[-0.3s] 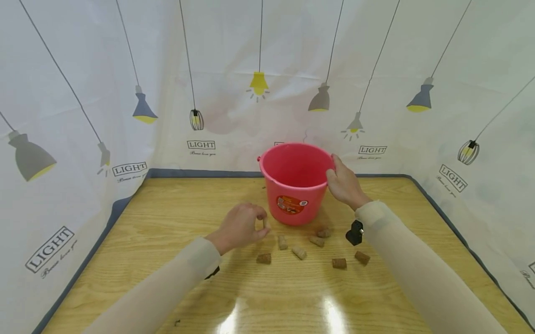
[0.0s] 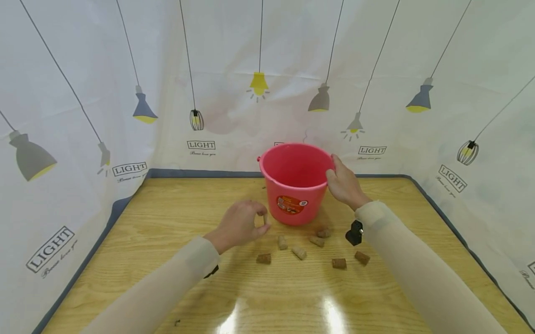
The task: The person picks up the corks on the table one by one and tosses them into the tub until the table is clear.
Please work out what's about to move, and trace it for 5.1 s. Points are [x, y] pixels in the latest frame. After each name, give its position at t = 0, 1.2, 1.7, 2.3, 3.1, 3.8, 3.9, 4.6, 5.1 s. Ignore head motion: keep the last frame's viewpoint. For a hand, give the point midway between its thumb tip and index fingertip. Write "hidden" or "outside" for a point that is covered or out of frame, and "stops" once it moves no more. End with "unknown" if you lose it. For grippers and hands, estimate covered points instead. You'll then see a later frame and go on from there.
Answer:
pale beige cork: [267, 219] [269, 202] [270, 192] [275, 182] [282, 173] [285, 170] [286, 169] hidden hidden
left hand: [269, 220] [272, 202] [272, 192] [275, 183] [282, 176] [286, 174] [286, 173] [288, 170] [289, 170]

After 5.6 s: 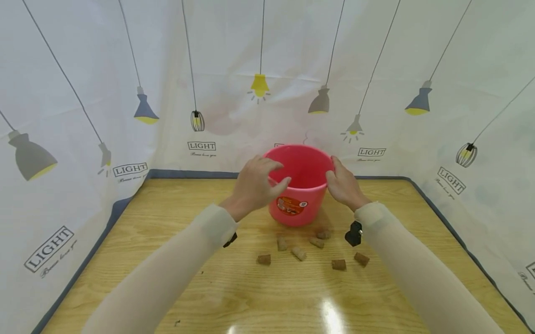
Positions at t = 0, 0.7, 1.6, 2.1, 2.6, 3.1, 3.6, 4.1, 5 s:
left hand: [286, 173] [278, 182] [272, 196] [268, 211] [267, 224] [266, 234] [266, 245] [267, 253] [262, 258]

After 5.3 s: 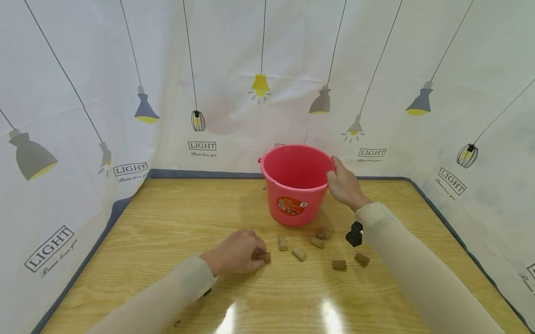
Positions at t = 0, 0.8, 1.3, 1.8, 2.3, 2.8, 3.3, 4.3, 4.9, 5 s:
dark brown cork: [264, 256] [266, 238] [268, 229] [271, 215] [275, 204] [278, 194] [282, 184] [288, 175] stops
left hand: [264, 256] [267, 239] [270, 230] [274, 216] [279, 206] [282, 195] [284, 188] [289, 177] stops

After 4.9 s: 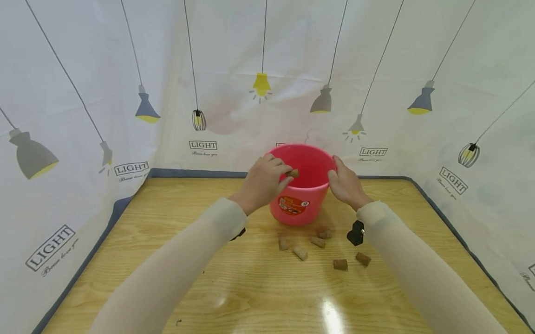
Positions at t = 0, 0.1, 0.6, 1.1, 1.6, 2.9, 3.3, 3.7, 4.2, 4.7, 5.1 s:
left hand: [293, 176] [292, 176] [291, 172] [285, 176] [281, 184] [275, 206] [275, 214] [277, 222] [279, 232] [283, 237] [283, 241]

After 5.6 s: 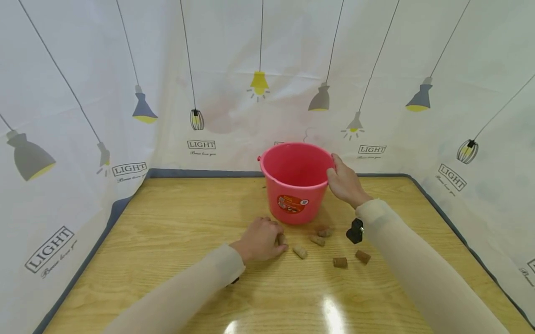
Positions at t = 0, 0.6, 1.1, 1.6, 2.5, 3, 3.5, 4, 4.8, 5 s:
light tan cork: [283, 240] [280, 234] [279, 225] [280, 219] [281, 210] [282, 198] [285, 184] [289, 172] [292, 166] [292, 166]
left hand: [284, 242] [282, 235] [281, 228] [282, 219] [282, 212] [285, 198] [286, 186] [290, 176] [293, 171] [293, 170]

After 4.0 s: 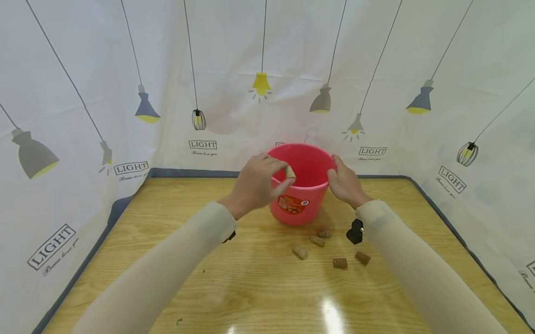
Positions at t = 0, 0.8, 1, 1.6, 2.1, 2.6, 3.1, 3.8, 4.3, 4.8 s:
left hand: [291, 176] [294, 172] [294, 171] [292, 167] [281, 162] [278, 157] [269, 152] [268, 156] stops

